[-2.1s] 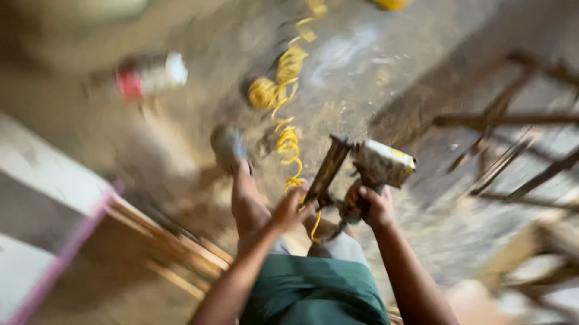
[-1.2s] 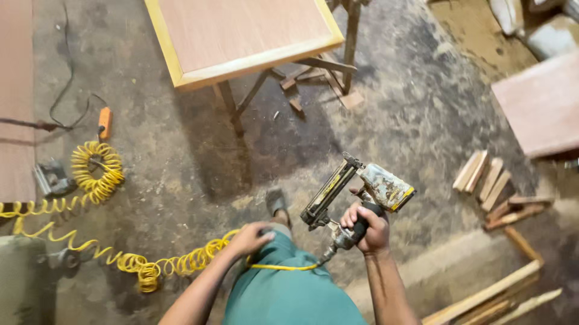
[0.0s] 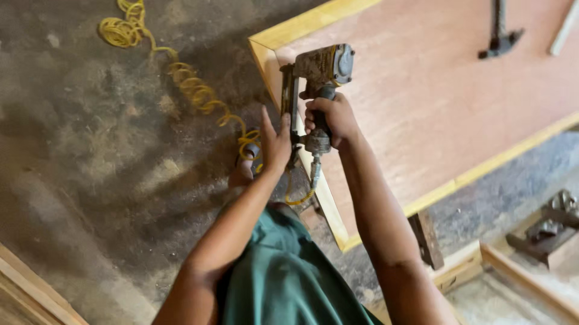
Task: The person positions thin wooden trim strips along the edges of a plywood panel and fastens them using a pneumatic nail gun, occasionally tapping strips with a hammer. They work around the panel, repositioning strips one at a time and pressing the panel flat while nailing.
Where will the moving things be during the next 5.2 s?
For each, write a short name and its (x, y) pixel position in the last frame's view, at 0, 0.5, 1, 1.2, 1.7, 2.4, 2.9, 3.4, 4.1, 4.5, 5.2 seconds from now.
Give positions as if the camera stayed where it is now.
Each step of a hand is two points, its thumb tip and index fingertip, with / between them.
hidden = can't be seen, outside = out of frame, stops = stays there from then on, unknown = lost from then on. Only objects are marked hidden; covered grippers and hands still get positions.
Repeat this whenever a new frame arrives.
pneumatic nail gun: (317, 88) (316, 78) (317, 79) (318, 80) (322, 97) (334, 133) (342, 162) (347, 186) (356, 216) (362, 233) (364, 262)
yellow coiled air hose: (185, 81) (200, 63) (217, 61) (217, 65) (219, 80) (226, 101) (247, 122) (261, 141) (283, 158) (298, 165) (302, 174)
left hand: (287, 113)/(262, 103) (292, 106)/(273, 97) (291, 107)/(271, 100) (291, 109)/(273, 101) (296, 122)/(277, 109) (308, 153)/(288, 141) (316, 178)/(300, 165) (321, 200)/(308, 185) (328, 225)/(318, 209) (335, 239)/(329, 224) (338, 263)/(336, 250)
right hand: (311, 104)/(302, 99) (313, 90)/(304, 86) (312, 91)/(305, 87) (312, 91)/(307, 88) (318, 109)/(313, 106) (331, 145)/(325, 141) (339, 174)/(334, 171) (346, 199)/(339, 195) (356, 229)/(352, 224) (363, 246)/(360, 242) (366, 271)/(362, 265)

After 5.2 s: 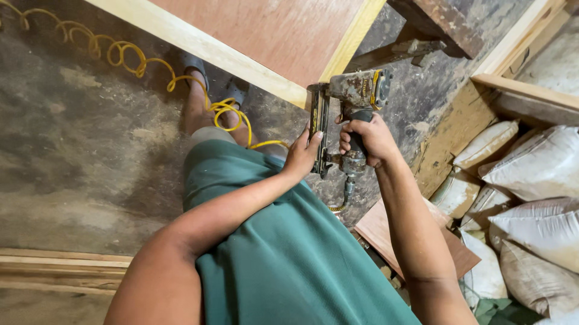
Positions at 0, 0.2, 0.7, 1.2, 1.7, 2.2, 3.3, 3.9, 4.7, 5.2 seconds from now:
pneumatic nail gun: (349, 113) (354, 117) (339, 104) outside hidden hidden hidden hidden hidden hidden
yellow coiled air hose: (128, 58) (138, 56) (2, 45) outside hidden hidden hidden hidden hidden hidden
left hand: (320, 134)/(315, 119) (325, 137)/(321, 124) (297, 128)/(286, 100) outside unknown
right hand: (346, 125)/(339, 122) (352, 130)/(345, 125) (339, 106)/(335, 109) outside outside outside outside outside unknown

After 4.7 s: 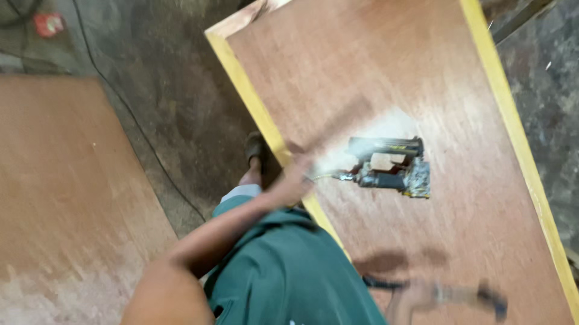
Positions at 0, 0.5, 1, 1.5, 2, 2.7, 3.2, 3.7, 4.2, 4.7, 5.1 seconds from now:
black claw hammer: (439, 293) (295, 100) (287, 85) (295, 90) (308, 88) (306, 85) (290, 72) (296, 63) (293, 76) (348, 143) (340, 170)
short pale wooden strip: (353, 149) (229, 72) (239, 81) (266, 90) (272, 79) (275, 73) (271, 74) (274, 79) (275, 78) (307, 71) (313, 67)
left hand: (313, 187)/(318, 169) (229, 118)/(216, 105) (234, 119)/(227, 110) (270, 132)/(267, 132) (295, 122)/(287, 126) (294, 104)/(283, 88) (291, 90)/(273, 74) (292, 93)/(275, 80) (293, 94)/(278, 82) (307, 102)/(301, 80) (313, 86)/(317, 64)
right hand: (428, 268)/(430, 273) (294, 110)/(299, 115) (293, 94)/(293, 106) (303, 98)/(303, 112) (315, 92)/(314, 107) (310, 86)/(309, 101) (291, 72)/(294, 89) (299, 70)/(299, 85) (295, 79)/(297, 93) (349, 143)/(342, 156) (338, 167)/(330, 175)

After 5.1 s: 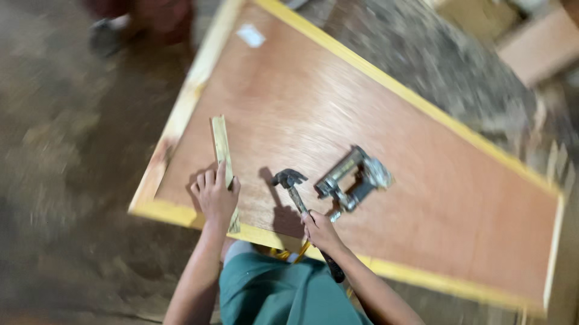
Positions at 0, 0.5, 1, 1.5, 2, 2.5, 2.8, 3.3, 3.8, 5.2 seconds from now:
pneumatic nail gun: (355, 181) (355, 181) (355, 181) (355, 181) (351, 185) (289, 108) (241, 31) (234, 22) (233, 32) (224, 101)
black claw hammer: (308, 217) (335, 277) (335, 265) (388, 231) (391, 219) stops
short pale wooden strip: (224, 167) (320, 103) (319, 94) (312, 90) stops
yellow coiled air hose: (289, 253) (289, 253) (289, 253) (289, 253) (338, 281) (312, 263) (248, 185) (231, 158) (233, 164) (244, 228)
left hand: (235, 177)/(224, 161) (312, 117)/(315, 99) (316, 97)/(325, 84) (277, 198)/(278, 172) (262, 260)/(261, 245) (256, 135)/(251, 120) (228, 40)/(219, 25) (230, 34)/(220, 19) (230, 56)/(221, 44) (210, 141)/(202, 127)
right hand: (304, 215)/(304, 226) (333, 285)/(325, 293) (338, 271)/(327, 279) (385, 227)/(388, 232) (347, 183)/(348, 182) (286, 116)/(280, 113) (251, 7)/(241, 21) outside/(243, 12) (248, 16)/(242, 30) (230, 108)/(226, 115)

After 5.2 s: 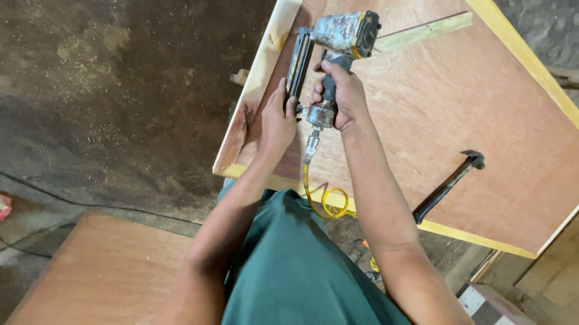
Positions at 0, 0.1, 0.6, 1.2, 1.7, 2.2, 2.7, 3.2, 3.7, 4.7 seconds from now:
pneumatic nail gun: (330, 60) (328, 66) (315, 97) (300, 125) (289, 147) (284, 157) (284, 161) (348, 193) (380, 188) (271, 130)
yellow coiled air hose: (335, 204) (333, 209) (324, 226) (318, 245) (311, 254) (308, 256) (373, 283) (405, 290) (415, 271) (384, 253)
left hand: (292, 97)/(282, 77) (290, 104)/(280, 84) (280, 136)/(269, 117) (269, 166)/(257, 148) (263, 188)/(250, 171) (259, 198)/(247, 182) (265, 204)/(255, 182) (317, 231)/(315, 200) (370, 233)/(359, 210) (288, 174)/(258, 180)
right hand: (326, 62)/(318, 69) (323, 71)/(315, 77) (308, 107)/(300, 111) (290, 142)/(285, 143) (280, 166)/(275, 167) (273, 177)/(270, 177) (279, 184)/(279, 187) (364, 225)/(347, 207) (409, 220)/(392, 210) (266, 166)/(275, 170)

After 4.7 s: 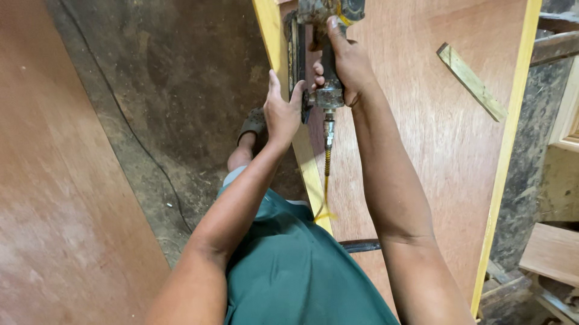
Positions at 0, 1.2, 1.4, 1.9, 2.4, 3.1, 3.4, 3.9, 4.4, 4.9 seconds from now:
pneumatic nail gun: (324, 41) (336, 100) (339, 111) (344, 143) (348, 170) (354, 207) (357, 218) (359, 237) (361, 253) (362, 269)
yellow coiled air hose: (324, 209) (331, 236) (330, 240) (330, 255) (334, 261) (335, 280) (337, 283) (341, 305) outside outside
left hand: (302, 83)/(268, 70) (314, 135)/(282, 118) (317, 145)/(285, 127) (322, 171)/(292, 153) (327, 196)/(298, 177) (334, 227)/(308, 206) (336, 237)/(311, 215) (338, 254)/(316, 232) (339, 269)/(320, 245) (342, 282)/(322, 259)
right hand: (330, 15)/(316, 45) (346, 91)/(326, 111) (349, 107)/(329, 125) (355, 143)/(338, 157) (360, 173)/(342, 184) (366, 210)/(348, 216) (369, 223)/(350, 227) (370, 243)/(353, 247) (371, 261)/(355, 265) (373, 277)/(357, 280)

